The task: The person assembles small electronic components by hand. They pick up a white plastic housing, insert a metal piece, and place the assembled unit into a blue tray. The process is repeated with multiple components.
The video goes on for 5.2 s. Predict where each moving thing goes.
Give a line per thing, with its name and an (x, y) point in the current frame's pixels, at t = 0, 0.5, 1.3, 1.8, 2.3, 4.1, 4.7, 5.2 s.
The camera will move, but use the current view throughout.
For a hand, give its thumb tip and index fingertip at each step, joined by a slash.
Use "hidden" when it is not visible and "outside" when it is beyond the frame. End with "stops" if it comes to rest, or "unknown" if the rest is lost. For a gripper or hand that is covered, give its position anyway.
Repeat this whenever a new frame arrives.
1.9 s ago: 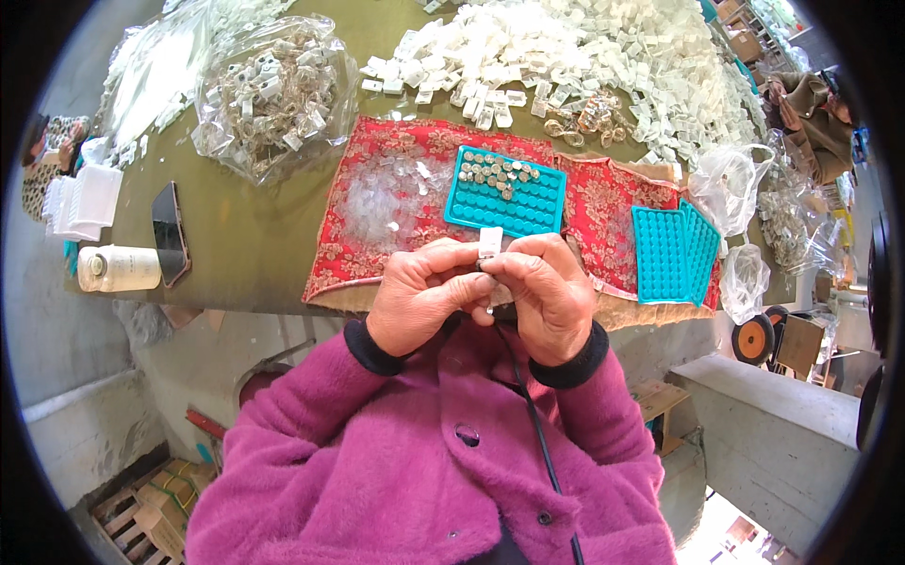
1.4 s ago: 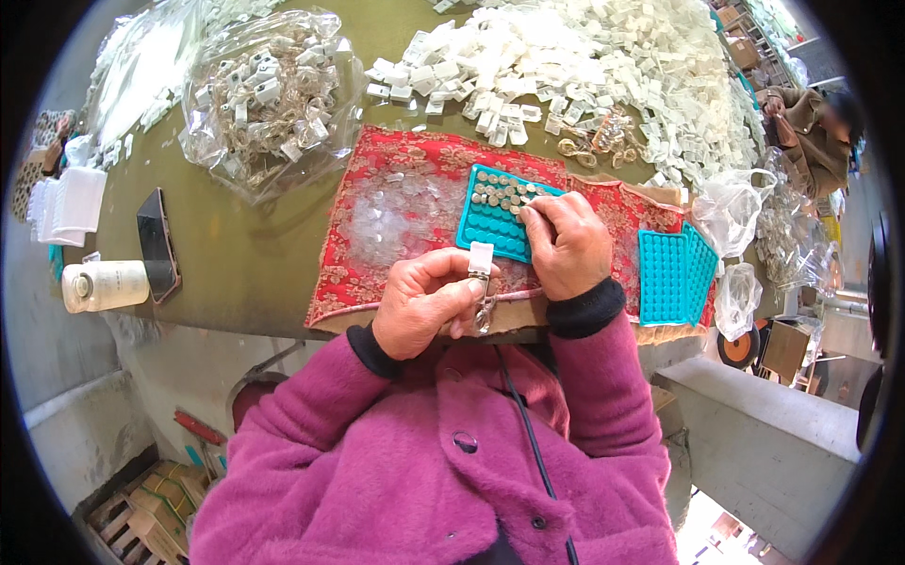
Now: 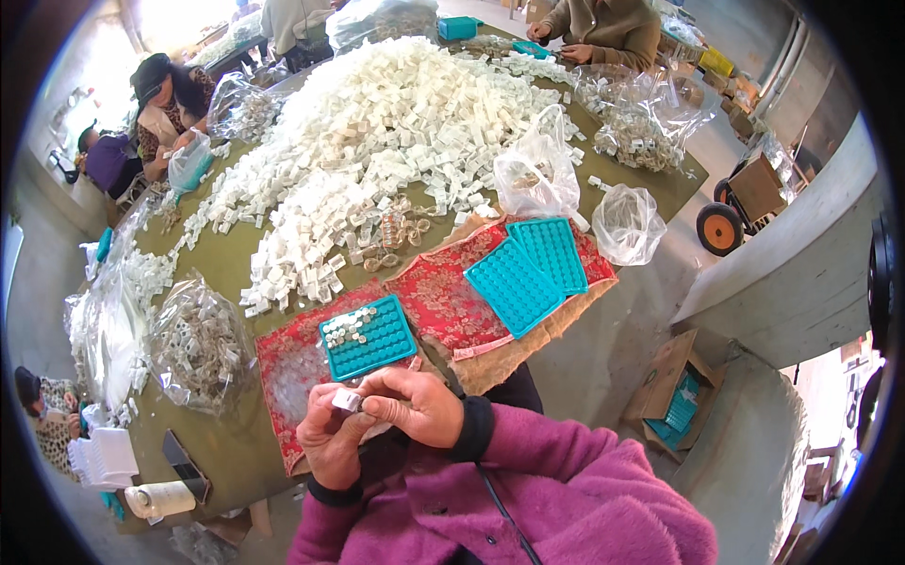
white plastic housing with coiled LED wire: (346, 401) (364, 411) (375, 420) (376, 416) (329, 439) (332, 427) (322, 422) (321, 423)
left hand: (366, 413)/(354, 393) (374, 420)/(361, 394) (377, 431)/(369, 411) (381, 423)/(372, 403) (330, 447)/(318, 433) (321, 434)/(317, 423) (306, 425)/(307, 412) (307, 428)/(312, 408)
right hand: (367, 402)/(363, 398) (378, 410)/(380, 424) (379, 420)/(384, 428) (383, 416)/(384, 426) (332, 395)/(326, 385) (327, 383)/(324, 379) (323, 385)/(320, 379) (332, 419)/(331, 409)

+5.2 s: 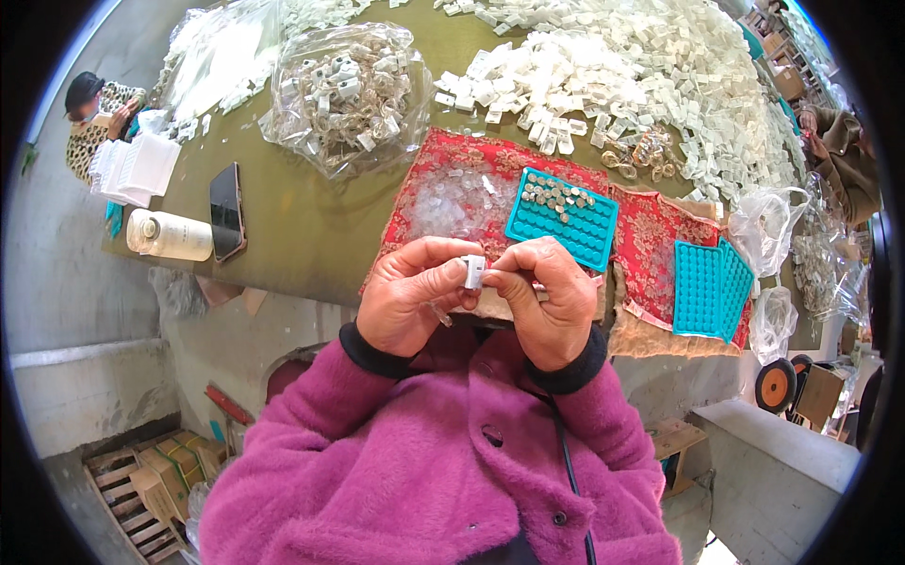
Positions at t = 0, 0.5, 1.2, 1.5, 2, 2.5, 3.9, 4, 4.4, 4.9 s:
white plastic housing with coiled LED wire: (472, 271) (484, 285) (502, 318) (404, 148) hidden hidden hidden hidden hidden hidden
coiled LED wire with small circuit board: hidden hidden hidden hidden hidden (577, 136) (490, 242) (486, 240) (488, 247) (500, 252)
coiled LED wire with small circuit board: hidden hidden hidden hidden hidden hidden (488, 217) (494, 220) (512, 220) (528, 215)
left hand: (450, 266)/(468, 246) (471, 275)/(486, 263) (492, 306)/(511, 292) (389, 143)/(407, 137) (588, 140)/(600, 133) (579, 123)/(575, 121) (474, 252)/(475, 232) (474, 253)/(472, 234) (466, 254)/(471, 243) (475, 257)/(470, 227)
right hand: (489, 276)/(502, 266) (497, 288)/(508, 278) (509, 315)/(515, 308) (552, 293)/(561, 285) (562, 271)/(577, 270) (566, 268)/(579, 264) (499, 257)/(500, 230) (496, 259)/(490, 238) (490, 266)/(488, 245) (519, 242)/(513, 226)

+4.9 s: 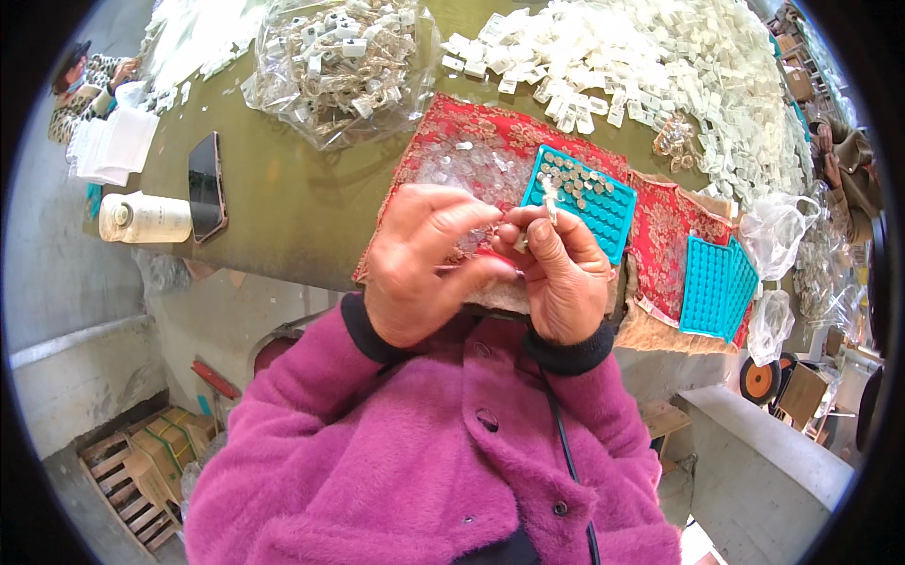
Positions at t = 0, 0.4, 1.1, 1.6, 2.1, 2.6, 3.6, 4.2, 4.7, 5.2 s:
white plastic housing: hidden hidden hidden hidden hidden hidden (567, 229) (512, 283) (493, 276) (510, 289)
coiled LED wire with small circuit board: (513, 240) (510, 236) (531, 308) (568, 315) (597, 294) (611, 282) (619, 276) (538, 333) (524, 323) (544, 326)
coiled LED wire with small circuit board: (547, 201) hidden hidden hidden hidden hidden hidden (456, 213) stops
left hand: (485, 243)/(484, 212) (495, 254)/(490, 232) (519, 289)/(530, 263) (565, 296)/(567, 275) (585, 284)/(592, 270) (571, 155)/(601, 148) (571, 236)/(590, 217) (524, 302)/(528, 264) (507, 299)/(513, 258) (515, 290)/(524, 268)
right hand: (536, 230)/(529, 212) (546, 248)/(577, 212) (529, 283)/(532, 274) (566, 289)/(573, 279) (597, 276)/(602, 271) (613, 254)/(622, 242) (621, 284)/(634, 277) (535, 296)/(548, 283) (528, 300)/(536, 277) (534, 284)/(548, 279)

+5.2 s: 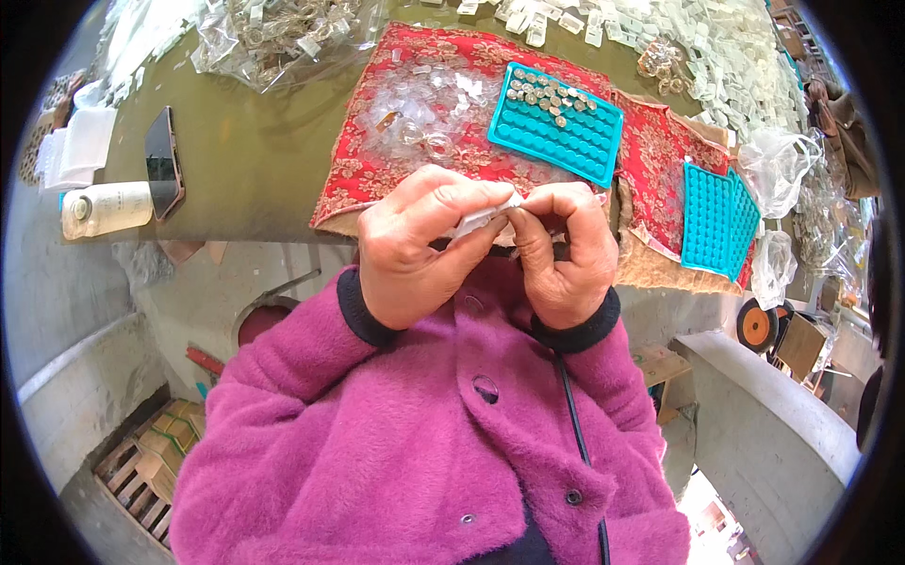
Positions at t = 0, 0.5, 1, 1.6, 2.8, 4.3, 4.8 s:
white plastic housing: (485, 218) (499, 192) (494, 182) (511, 173) (551, 204) (529, 201) (512, 242)
coiled LED wire with small circuit board: (528, 258) (550, 260) (551, 211) (542, 210) hidden (541, 245) (552, 321)
small silver button batteries: hidden hidden (561, 123) (566, 143) hidden hidden hidden
left hand: (490, 219)/(498, 191) (510, 205)/(520, 184) (506, 198)/(522, 175) (523, 212)/(529, 164) (541, 240)/(558, 208) (529, 235)/(540, 210) (504, 269)/(519, 218)
right hand: (513, 211)/(528, 204) (545, 207)/(540, 215) (560, 132)/(570, 123) (571, 155)/(572, 146) (560, 217)/(566, 212) (573, 212)/(566, 214) (528, 264)/(506, 280)

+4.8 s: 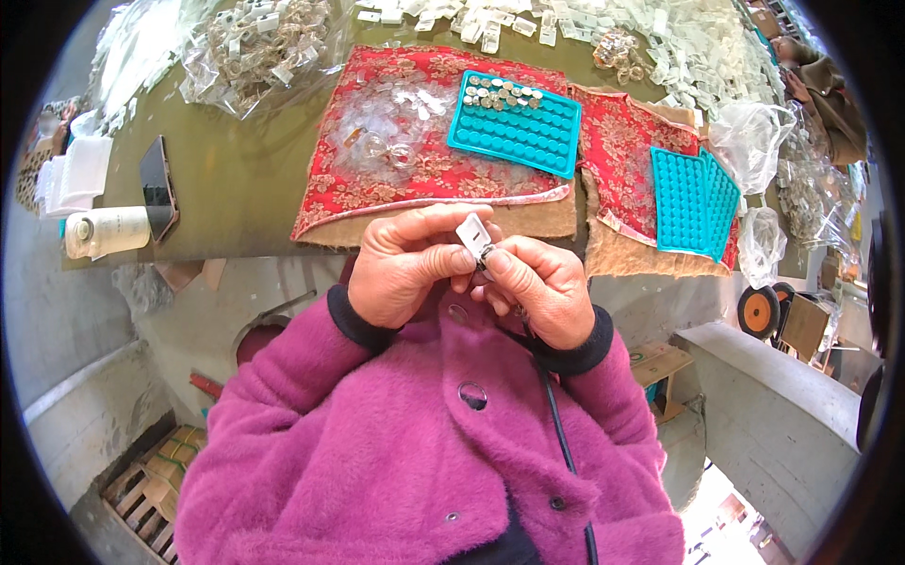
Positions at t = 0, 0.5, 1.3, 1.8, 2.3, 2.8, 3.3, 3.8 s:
white plastic housing: (475, 239) (479, 242) (407, 220) (428, 210) (449, 223) (469, 238) (449, 243) hidden
coiled LED wire with small circuit board: (522, 312) (522, 291) (437, 259) (443, 261) (413, 273) (413, 284) (402, 298) hidden
left hand: (468, 264)/(481, 215) (463, 258)/(475, 222) (406, 240)/(403, 206) (418, 222)/(409, 183) (432, 223)/(449, 197) (453, 235)/(471, 213) (442, 245)/(456, 225) (350, 139)/(351, 109)
right hand: (493, 258)/(475, 276) (496, 238)/(477, 254) (475, 184)/(467, 166) (484, 176)/(485, 163) (476, 220)/(480, 206) (490, 236)/(492, 228) (469, 240)/(465, 226) (458, 213)/(458, 199)

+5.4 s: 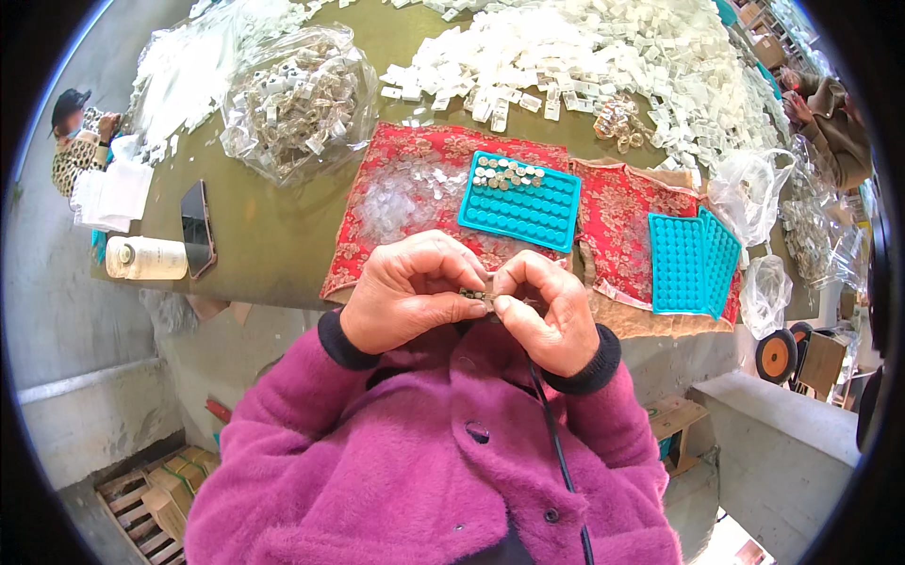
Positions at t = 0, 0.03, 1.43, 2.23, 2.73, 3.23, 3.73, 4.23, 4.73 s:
white plastic housing: hidden hidden (508, 255) (477, 299) (472, 283) (476, 282) (483, 289) (489, 267) (480, 269)
coiled LED wire with small circuit board: (478, 297) (479, 296) (538, 269) (497, 317) (499, 317) (501, 316) (507, 295) (518, 297) (512, 271)
left hand: (476, 314)/(479, 288) (476, 314)/(479, 290) (484, 266)/(499, 243) (481, 315)/(485, 279) (481, 299)/(487, 264) (484, 298)/(491, 266) (497, 308)/(497, 273) (485, 276)/(503, 267) (484, 291)/(498, 272)
right hand: (499, 303)/(501, 296) (502, 304)/(505, 296) (534, 281)/(551, 269) (505, 311)/(513, 305) (495, 312)/(500, 298) (513, 306)/(521, 295) (511, 298)/(527, 288) (524, 280)/(534, 262) (540, 193)/(548, 179)

